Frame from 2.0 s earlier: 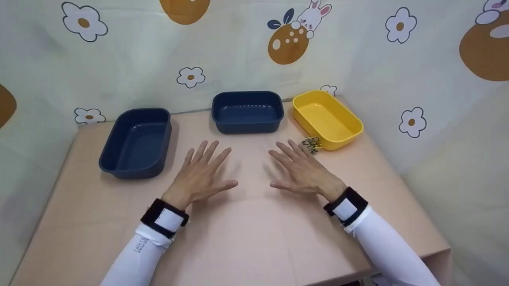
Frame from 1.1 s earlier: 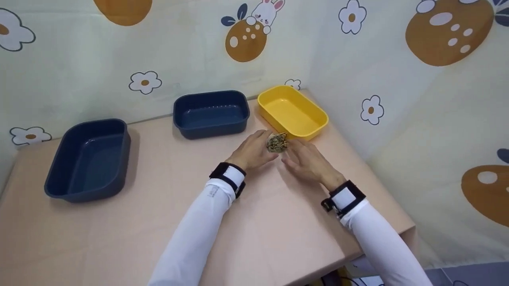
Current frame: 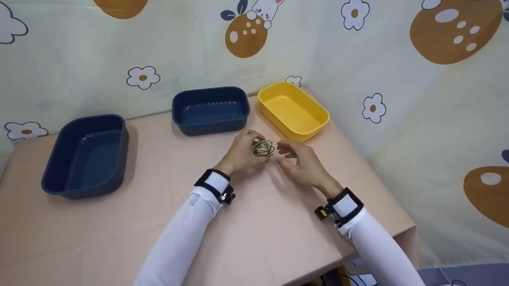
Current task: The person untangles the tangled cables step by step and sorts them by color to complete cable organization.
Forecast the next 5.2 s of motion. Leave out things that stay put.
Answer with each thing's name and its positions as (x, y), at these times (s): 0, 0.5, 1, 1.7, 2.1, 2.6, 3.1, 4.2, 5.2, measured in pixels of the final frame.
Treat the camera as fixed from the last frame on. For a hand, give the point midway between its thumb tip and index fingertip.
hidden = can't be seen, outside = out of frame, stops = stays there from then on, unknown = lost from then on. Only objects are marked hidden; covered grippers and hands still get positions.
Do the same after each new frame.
tangled bundle of cables: (263, 148) (214, 149) (186, 166) (177, 149) (175, 144) (169, 143) (163, 144) (148, 143) (138, 137)
yellow cable: hidden hidden hidden hidden (188, 133) (200, 123) (204, 135) (196, 130) (197, 118)
left hand: (263, 152) (222, 149) (199, 163) (185, 149) (186, 142) (178, 138) (174, 140) (157, 140) (151, 131)
right hand: (274, 154) (234, 155) (195, 158) (191, 142) (192, 137) (200, 128) (201, 131) (214, 119) (233, 101)

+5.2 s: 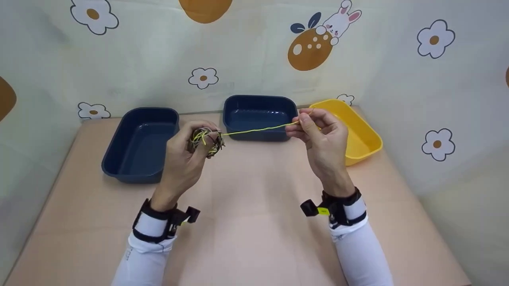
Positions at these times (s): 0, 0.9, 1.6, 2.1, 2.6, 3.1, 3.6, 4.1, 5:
tangled bundle of cables: (205, 141) (225, 149) (228, 151) (232, 149) (232, 152) (234, 155) (234, 153) stops
yellow cable: (258, 130) (245, 143) (252, 148) (259, 145) (258, 146) (255, 151) (266, 152) (247, 152) (249, 151)
left hand: (213, 134) (231, 142) (233, 147) (232, 144) (232, 147) (233, 149) (234, 148) (233, 148) (231, 145)
right hand: (297, 117) (244, 145) (253, 149) (261, 144) (258, 146) (253, 151) (250, 154) (243, 161) (245, 161)

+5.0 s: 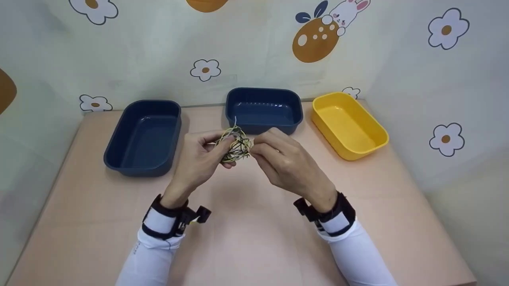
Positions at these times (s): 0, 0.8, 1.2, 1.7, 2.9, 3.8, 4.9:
tangled bundle of cables: (235, 145) (220, 134) (205, 126) (171, 116) (194, 122) (219, 132) (238, 144)
yellow cable: (251, 145) (256, 117) (230, 132) (252, 118) (260, 120) (255, 121) (255, 121)
left hand: (233, 138) (216, 125) (199, 117) (160, 106) (185, 112) (214, 123) (234, 135)
right hand: (247, 155) (252, 154) (270, 144) (310, 126) (274, 110) (271, 119) (257, 148)

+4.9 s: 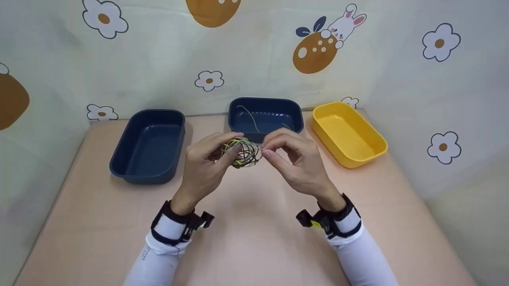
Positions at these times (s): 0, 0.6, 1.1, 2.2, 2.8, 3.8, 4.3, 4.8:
tangled bundle of cables: (242, 152) (230, 146) (237, 153) (216, 137) (230, 144) (211, 137) (224, 142) (214, 137)
white cable: (261, 148) (261, 142) (258, 155) (270, 139) (258, 144) (269, 141) (252, 155) (264, 149)
left hand: (238, 143) (227, 137) (233, 143) (210, 127) (226, 135) (205, 126) (218, 131) (209, 126)
right hand: (260, 155) (269, 147) (257, 156) (275, 140) (254, 152) (278, 142) (250, 157) (263, 149)

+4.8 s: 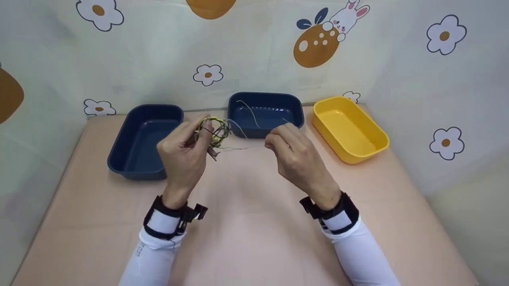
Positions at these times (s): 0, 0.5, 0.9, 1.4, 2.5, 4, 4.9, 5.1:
tangled bundle of cables: (213, 133) (182, 124) (142, 118) (142, 118) (164, 121) (220, 130) (206, 124) (201, 122)
white cable: (264, 145) (286, 134) (231, 136) (167, 140) hidden (138, 166) stops
white cable: hidden hidden hidden hidden hidden (253, 144) (255, 132) (254, 129)
left hand: (207, 122) (173, 111) (134, 107) (129, 106) (157, 109) (217, 120) (200, 114) (196, 112)
right hand: (263, 145) (283, 129) (238, 120) (168, 122) (188, 147) (255, 141) (274, 127) (278, 124)

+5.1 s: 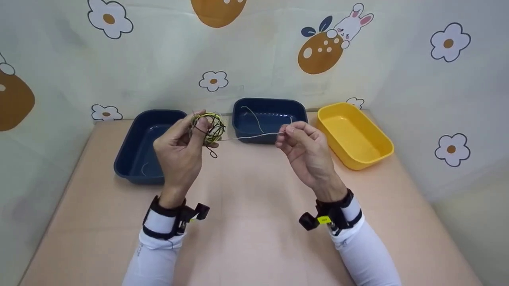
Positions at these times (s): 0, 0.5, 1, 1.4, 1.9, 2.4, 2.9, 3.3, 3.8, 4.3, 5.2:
tangled bundle of cables: (208, 129) (202, 126) (217, 131) (231, 139) (227, 137) (213, 132) (208, 135) (207, 136) (184, 129) (160, 127) (144, 126)
white cable: (259, 136) (257, 130) (261, 133) (249, 150) (252, 154) (256, 156) (274, 134) (288, 127) (287, 129) (258, 131) (168, 144)
left hand: (202, 119) (194, 115) (211, 121) (228, 128) (224, 127) (207, 120) (204, 124) (202, 126) (180, 118) (153, 113) (136, 112)
right hand: (283, 131) (283, 129) (275, 133) (247, 152) (250, 156) (254, 157) (277, 138) (286, 132) (283, 131) (251, 133) (163, 134)

